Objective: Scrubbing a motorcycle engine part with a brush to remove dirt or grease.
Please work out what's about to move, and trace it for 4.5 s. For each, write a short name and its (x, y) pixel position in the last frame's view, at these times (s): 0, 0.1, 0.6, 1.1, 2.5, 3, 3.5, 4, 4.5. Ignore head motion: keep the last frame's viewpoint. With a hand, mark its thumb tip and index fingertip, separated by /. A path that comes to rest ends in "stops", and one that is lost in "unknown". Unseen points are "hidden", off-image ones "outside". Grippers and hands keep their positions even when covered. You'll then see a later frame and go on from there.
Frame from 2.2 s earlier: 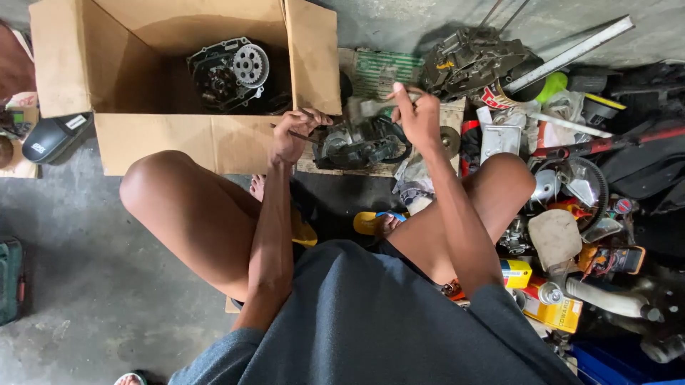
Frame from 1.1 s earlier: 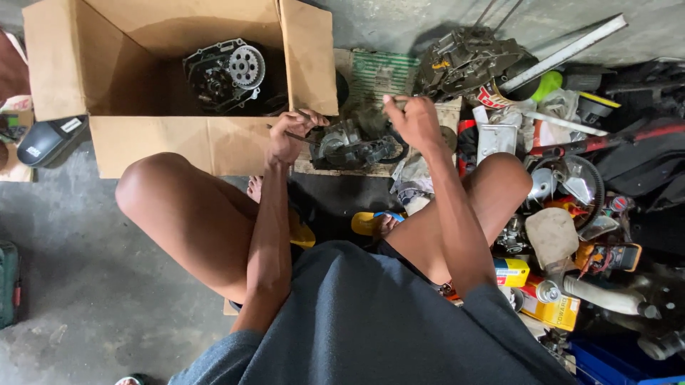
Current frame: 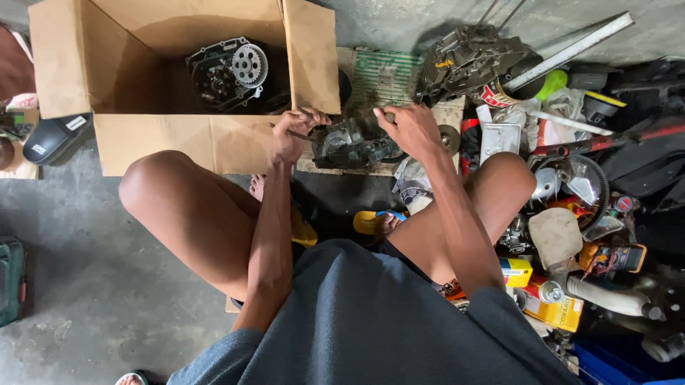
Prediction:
flat paintbrush: (371, 115) (373, 117) (414, 103) (400, 107) (381, 126) (382, 131) (382, 127) (402, 128) (460, 83)
engine crankcase half with long studs and hose: (355, 143) (357, 141) (358, 141) (359, 141) (355, 141) (354, 140) (354, 141) (353, 140) (374, 143)
left hand: (300, 115)/(307, 121) (302, 115)/(307, 123) (303, 113)/(313, 118) (302, 113)/(314, 116) (298, 108)/(310, 113) (297, 106)/(312, 113) (297, 108)/(310, 115) (296, 107)/(308, 115) (359, 135)/(366, 133)
right hand: (377, 109)/(390, 126) (380, 107)/(395, 126) (419, 96)/(420, 108) (408, 110)/(404, 99) (390, 127)/(386, 119) (388, 133)/(386, 125) (392, 126)/(389, 121) (407, 125)/(404, 123) (470, 86)/(462, 81)

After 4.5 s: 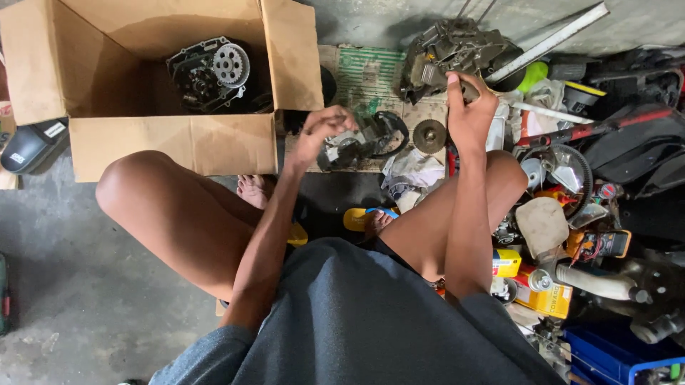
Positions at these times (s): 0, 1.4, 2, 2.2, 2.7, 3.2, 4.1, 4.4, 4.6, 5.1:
flat paintbrush: (443, 77) (456, 69) (454, 73) (455, 74) (455, 73) (437, 86) (431, 87) (441, 89) (442, 87) (410, 99)
engine crankcase half with long studs and hose: (360, 140) (363, 137) (371, 142) (368, 141) (370, 146) (362, 143) (341, 151) (356, 158) (359, 158) (349, 140)
left hand: (344, 133)/(352, 130) (389, 122)/(362, 104) (413, 118)/(395, 110) (403, 114)/(412, 90) (409, 120)/(401, 117) (365, 91)/(371, 108) (383, 126)/(370, 116) (407, 158)/(402, 146) (416, 174)/(411, 160) (330, 108)/(365, 123)
right hand: (453, 80)/(445, 75) (464, 70)/(465, 70) (466, 74)/(465, 73) (467, 73)/(466, 74) (464, 72)/(464, 70) (446, 80)/(445, 85) (441, 73)/(439, 83) (452, 77)/(451, 83) (455, 76)/(453, 87) (427, 87)/(422, 87)

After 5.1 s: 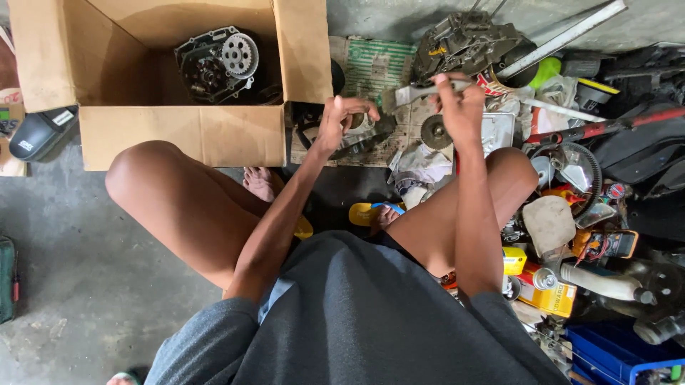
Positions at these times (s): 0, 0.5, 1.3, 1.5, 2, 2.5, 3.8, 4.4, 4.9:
flat paintbrush: (420, 92) (402, 96) (400, 95) (409, 95) (418, 102) (415, 102) (408, 102) (428, 98) (417, 97)
engine crankcase half with long studs and hose: (356, 132) (355, 129) (362, 128) (359, 127) (351, 125) (352, 125) (375, 121) (381, 118) (372, 115)
left hand: (339, 98)/(373, 115) (353, 90)/(370, 107) (373, 86)/(385, 107) (371, 84)/(383, 104) (363, 65)/(370, 98) (370, 56)/(381, 85) (432, 51)/(427, 82) (444, 56)/(433, 85) (420, 26)/(416, 65)
right hand: (438, 80)/(432, 80) (413, 83)/(407, 92) (413, 83)/(405, 92) (421, 85)/(414, 93) (426, 89)/(419, 98) (425, 93)/(422, 99) (416, 92)/(412, 103) (439, 88)/(435, 97) (426, 88)/(427, 91)

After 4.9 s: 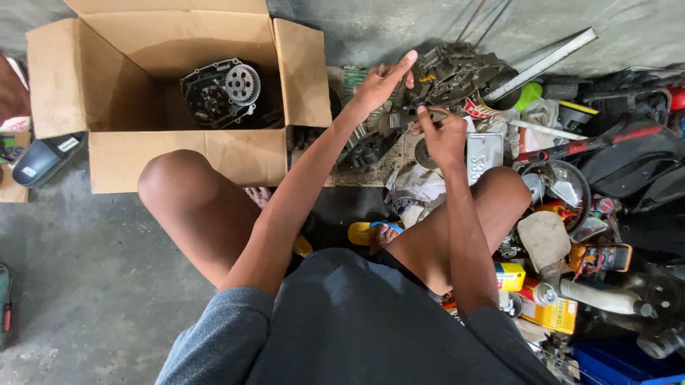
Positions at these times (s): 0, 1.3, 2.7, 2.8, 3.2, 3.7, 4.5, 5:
flat paintbrush: (412, 120) (387, 129) (406, 119) (409, 118) (400, 125) (405, 123) (410, 127) (413, 156)
engine crankcase half with long studs and hose: (371, 137) (359, 142) (356, 142) (355, 144) (352, 148) (352, 146) (349, 145) (347, 170)
left hand: (412, 57)/(409, 91) (389, 52)/(395, 82) (358, 95)/(365, 112) (350, 97)/(361, 115) (350, 111)/(359, 126) (343, 111)/(356, 124) (352, 105)/(362, 119) (375, 201)/(380, 194)
right hand: (420, 111)/(421, 113) (397, 123)/(396, 125) (417, 108)/(408, 118) (417, 111)/(413, 119) (408, 112)/(403, 121) (417, 117)/(411, 123) (408, 122)/(411, 140) (423, 146)/(423, 150)

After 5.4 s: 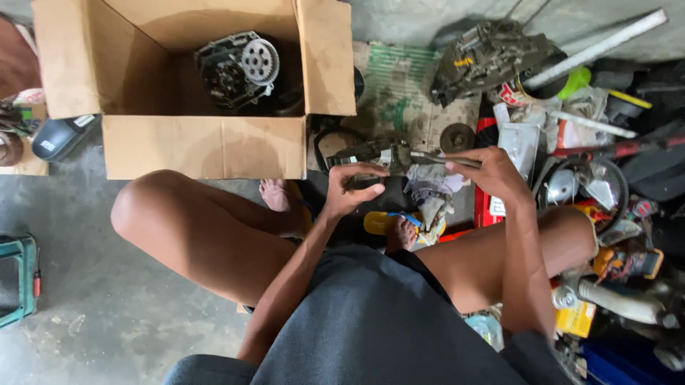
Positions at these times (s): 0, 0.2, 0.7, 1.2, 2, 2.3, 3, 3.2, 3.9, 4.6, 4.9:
flat paintbrush: (420, 156) (431, 140) (424, 120) (421, 116) (420, 124) (418, 132) (446, 118) (419, 117) (435, 116) (423, 117) (421, 113)
engine crankcase half with long studs and hose: (364, 159) (365, 148) (365, 137) (362, 141) (361, 138) (358, 143) (361, 141) (363, 140) stops
left hand: (385, 186)/(385, 172) (373, 149)/(357, 148) (357, 89)/(331, 106) (349, 77)/(324, 91) (360, 104)/(327, 103) (360, 92)/(328, 92) (361, 77)/(333, 82) (362, 77)/(334, 83) (361, 85)/(334, 95) (363, 97)/(334, 109) (366, 101)/(338, 109)
right hand: (451, 167)/(448, 158) (444, 147)/(451, 146) (430, 121)/(443, 123) (425, 120)/(440, 120) (428, 127)/(445, 120) (426, 133)/(437, 131) (452, 122)/(469, 128) (427, 122)/(441, 118) (442, 120)/(446, 131) (432, 118)/(442, 125) (430, 110)/(437, 116)

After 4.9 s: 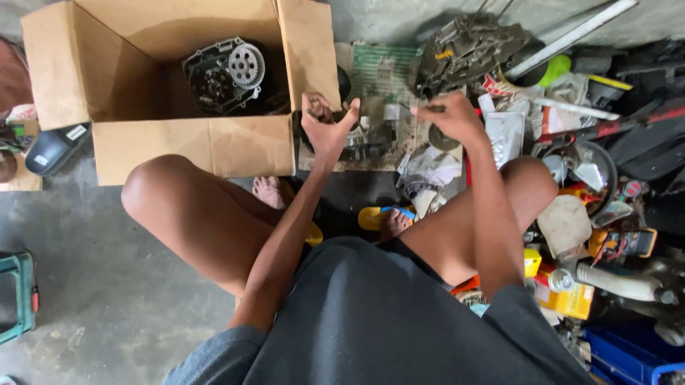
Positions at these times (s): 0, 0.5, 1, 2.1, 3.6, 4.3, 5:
flat paintbrush: (407, 111) (411, 115) (422, 114) (412, 108) (413, 122) (404, 129) (414, 113)
left hand: (352, 99)/(325, 108) (351, 98)/(327, 108) (350, 97)/(324, 107) (351, 100)/(322, 106) (349, 91)/(322, 103) (346, 80)/(318, 87) (348, 78)/(320, 86)
right hand: (416, 107)/(423, 114) (416, 113)/(429, 112) (429, 115)/(441, 118) (416, 107)/(429, 114) (422, 120)/(431, 129) (409, 130)/(421, 123) (423, 114)/(430, 124)

